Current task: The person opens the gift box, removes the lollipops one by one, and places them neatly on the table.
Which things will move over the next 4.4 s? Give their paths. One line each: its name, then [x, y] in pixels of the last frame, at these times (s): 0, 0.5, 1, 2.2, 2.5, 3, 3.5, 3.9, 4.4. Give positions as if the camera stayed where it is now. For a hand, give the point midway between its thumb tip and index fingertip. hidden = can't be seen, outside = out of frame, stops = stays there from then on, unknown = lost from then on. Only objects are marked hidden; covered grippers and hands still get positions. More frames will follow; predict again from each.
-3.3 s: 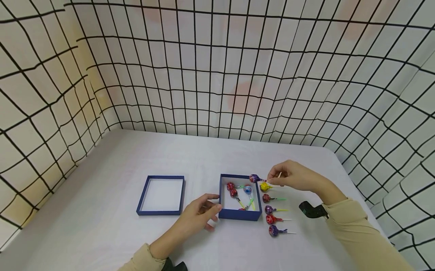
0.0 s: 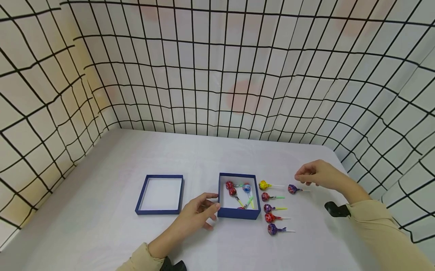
red lollipop with yellow stick: [235, 193] [235, 193] [235, 193] [235, 193] [231, 194] [226, 195] [226, 196] [225, 194] [230, 188]
right hand: [297, 178] [276, 179] [252, 186] [242, 202] [240, 202] [238, 200] [239, 201] [240, 197] [245, 191]

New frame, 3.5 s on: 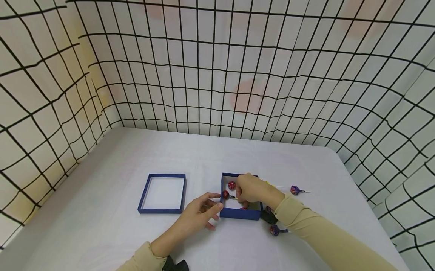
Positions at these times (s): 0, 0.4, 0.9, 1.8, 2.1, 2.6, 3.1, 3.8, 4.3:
red lollipop with yellow stick: [228, 196] [228, 194] [233, 188] [274, 181] [289, 186] [299, 197] stops
right hand: [242, 201] [242, 197] [248, 191] [289, 187] [303, 191] [312, 200] stops

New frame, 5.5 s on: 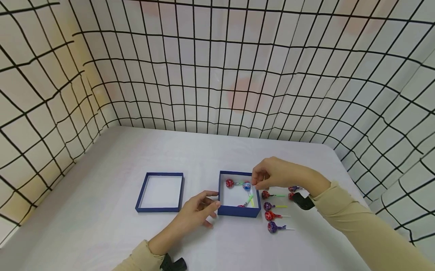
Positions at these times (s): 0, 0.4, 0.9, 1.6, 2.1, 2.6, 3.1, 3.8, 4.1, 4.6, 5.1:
red lollipop with green stick: [244, 205] [244, 205] [240, 205] [231, 200] [231, 199] [231, 200] [231, 196] [251, 187] [266, 190] [288, 195] [297, 205]
right hand: [259, 188] [247, 203] [242, 206] [238, 195] [239, 185] [241, 185] [246, 184] [270, 183] [285, 188] [308, 195] [315, 205]

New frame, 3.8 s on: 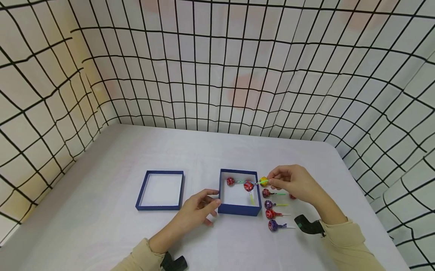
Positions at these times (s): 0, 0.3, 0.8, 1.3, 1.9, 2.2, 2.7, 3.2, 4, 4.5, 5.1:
red lollipop with green stick: [251, 185] [267, 188] [289, 194] [299, 203] [299, 204] [299, 205] [300, 205] [300, 204] [300, 205] stops
right hand: [271, 182] [286, 186] [309, 194] [316, 203] [316, 204] [316, 204] [319, 203] [319, 203] [318, 203] [309, 190] [270, 183]

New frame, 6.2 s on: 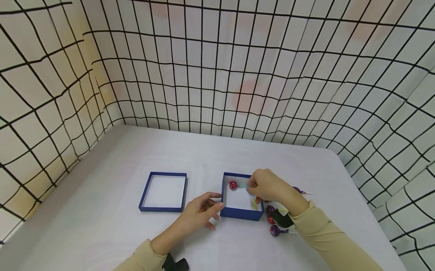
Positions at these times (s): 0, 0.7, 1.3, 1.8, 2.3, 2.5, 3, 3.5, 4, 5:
blue lollipop with yellow stick: [249, 191] [245, 191] [242, 191] [240, 195] [241, 194] [240, 192] [232, 195] stops
right hand: [251, 189] [249, 195] [248, 199] [244, 204] [242, 204] [243, 204] [242, 202] [248, 199] [247, 198] [250, 190]

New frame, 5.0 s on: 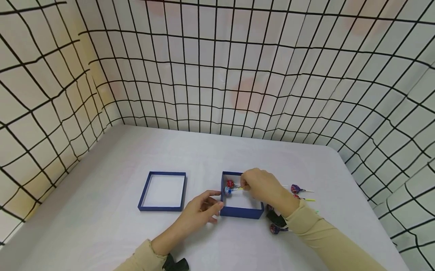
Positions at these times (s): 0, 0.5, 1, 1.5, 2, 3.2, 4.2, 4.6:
blue lollipop with yellow stick: [230, 190] [241, 183] [266, 181] [290, 195] [302, 210] [304, 220] stops
right hand: [249, 188] [259, 184] [285, 185] [308, 196] [319, 211] [320, 220] stops

